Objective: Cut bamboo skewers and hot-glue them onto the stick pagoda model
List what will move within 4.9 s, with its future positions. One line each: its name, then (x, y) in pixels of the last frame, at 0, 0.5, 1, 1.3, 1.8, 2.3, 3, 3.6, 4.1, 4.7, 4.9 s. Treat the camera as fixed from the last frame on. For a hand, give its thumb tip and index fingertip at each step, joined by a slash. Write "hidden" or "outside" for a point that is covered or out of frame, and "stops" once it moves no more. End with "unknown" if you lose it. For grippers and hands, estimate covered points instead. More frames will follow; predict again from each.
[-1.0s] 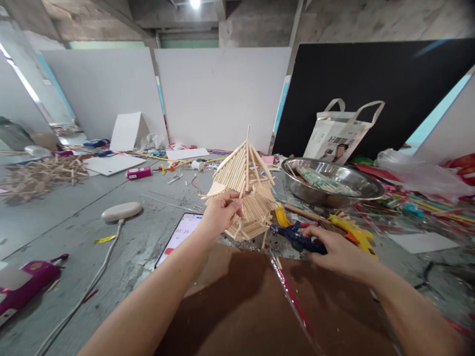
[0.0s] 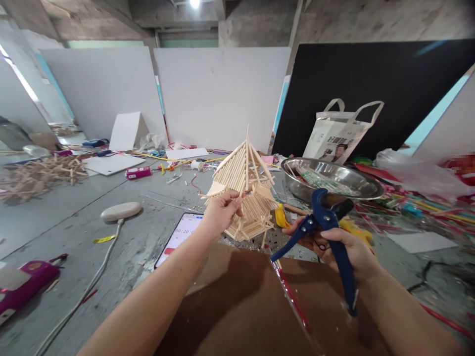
blue cutting pliers: (325, 222) (310, 228) (309, 229) (308, 230) (308, 230) (308, 230) (294, 237) (289, 241) stops
bamboo skewer: (240, 198) (241, 197) (241, 197) (241, 197) (241, 197) (241, 198) (273, 220) (280, 230) stops
left hand: (244, 197)/(245, 199) (242, 196)/(245, 205) (242, 196)/(244, 205) (242, 196)/(244, 206) (242, 196)/(244, 205) (242, 199)/(244, 210) (268, 227)/(271, 237) (272, 238)/(280, 244) (271, 236)/(274, 247) stops
right hand: (321, 233)/(300, 219) (300, 238)/(287, 229) (299, 238)/(289, 231) (298, 239)/(288, 231) (298, 239)/(288, 232) (298, 240)/(291, 236) (296, 249)/(289, 236) (295, 254)/(290, 246) (296, 256)/(292, 250) (294, 258)/(293, 255) (291, 258)/(296, 259)

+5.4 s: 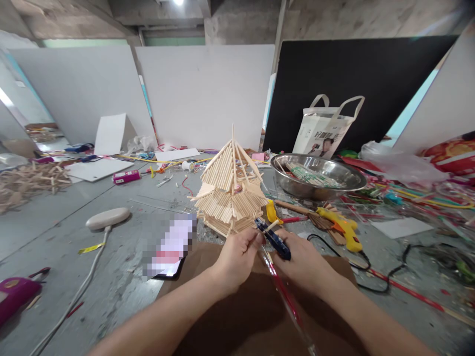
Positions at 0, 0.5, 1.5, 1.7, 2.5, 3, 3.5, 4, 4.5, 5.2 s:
right hand: (273, 249)/(273, 249) (275, 250)/(272, 244) (274, 250)/(273, 241) (274, 251)/(271, 239) (274, 251)/(271, 240) (274, 251)/(275, 249) (273, 250)/(270, 242) (272, 251)/(273, 248) (272, 250)/(269, 242) (272, 249)/(268, 242)

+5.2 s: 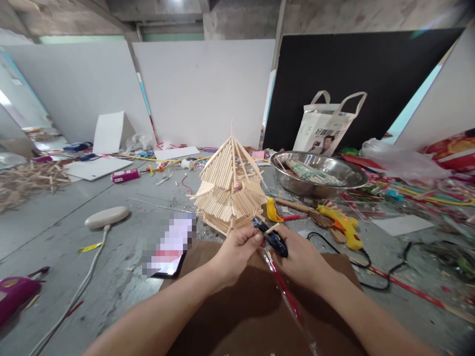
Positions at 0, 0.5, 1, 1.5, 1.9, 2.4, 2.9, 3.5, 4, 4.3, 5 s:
blue cutting pliers: (272, 238) (272, 239) (272, 240) (281, 237) (278, 252) (274, 255) stops
bamboo skewer: (266, 231) (266, 231) (266, 232) (270, 235) (268, 236) (269, 244) (260, 247) (254, 251) (250, 255) stops
short bamboo skewer piece: hidden hidden hidden hidden hidden hidden (278, 234) (268, 235) (258, 225) (253, 219) (232, 189)
left hand: (268, 234)/(264, 248) (265, 234)/(263, 248) (266, 236)/(265, 248) (266, 237)/(265, 253) (265, 239)/(265, 248) (272, 246)/(274, 256) (261, 246)/(258, 253) (264, 239)/(270, 235) (264, 250)/(266, 247) (246, 217)/(248, 222) (231, 188)/(230, 192)
right hand: (272, 247)/(269, 241) (273, 250)/(274, 246) (274, 251)/(275, 248) (287, 247)/(272, 229) (277, 262)/(270, 241) (274, 238)/(278, 256) (276, 226)/(289, 248) (270, 239)/(268, 237) (268, 245)/(266, 248) (277, 229)/(269, 231) (267, 237)/(266, 245)

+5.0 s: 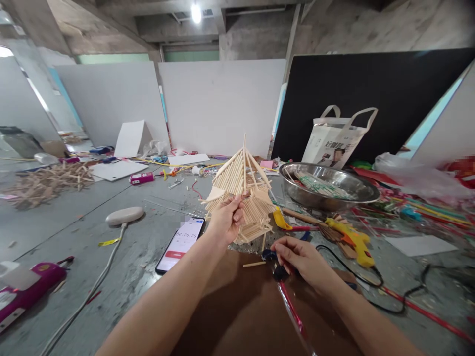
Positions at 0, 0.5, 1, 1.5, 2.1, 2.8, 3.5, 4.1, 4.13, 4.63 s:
left hand: (242, 196)/(240, 199) (242, 194)/(240, 199) (241, 193)/(239, 200) (244, 196)/(239, 203) (244, 193)/(239, 202) (244, 197)/(239, 203) (244, 196)/(239, 203) (246, 203)/(244, 210) (245, 203)/(244, 210) (246, 210)/(250, 211)
right hand: (274, 244)/(273, 252) (256, 200)/(256, 200) (241, 189)/(243, 197) (239, 188)/(243, 197) (241, 190)/(245, 199) (241, 186)/(244, 198) (266, 188)/(265, 198) (312, 235)/(316, 240) (319, 230)/(323, 235) (350, 240)/(369, 252)

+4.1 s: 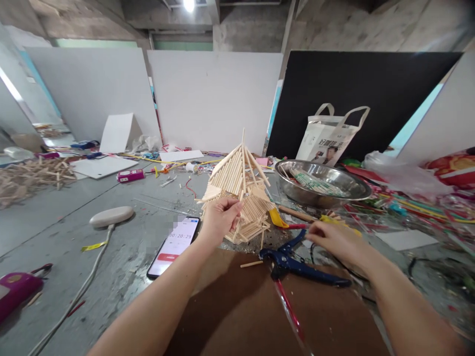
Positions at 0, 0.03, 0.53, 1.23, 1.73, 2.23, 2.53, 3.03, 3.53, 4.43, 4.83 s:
yellow hot glue gun: (343, 224) (343, 224) (347, 232) (375, 197) (275, 197) (272, 195) (273, 195) (275, 194) (277, 191) stops
right hand: (311, 234)/(314, 238) (317, 228)/(320, 233) (346, 237)/(364, 249) (349, 204)/(348, 204) (274, 212)/(276, 210) (269, 209)/(266, 201) (270, 209)/(266, 202) (269, 209)/(266, 201) (269, 205)/(267, 196) stops

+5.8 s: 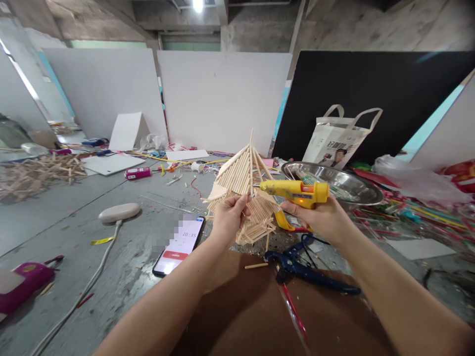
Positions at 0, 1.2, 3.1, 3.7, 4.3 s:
blue cutting pliers: (293, 264) (293, 264) (293, 264) (294, 265) (294, 246)
yellow hot glue gun: (298, 192) (293, 192) (357, 236) (370, 246) (370, 246)
left hand: (248, 194)/(251, 202) (250, 195)/(247, 205) (258, 269)/(257, 270) (249, 275)/(254, 275) (258, 270)/(263, 271)
right hand: (283, 204)/(279, 197) (278, 205)/(276, 197) (348, 226)/(352, 233) (315, 283)/(314, 274) (303, 256)/(304, 252)

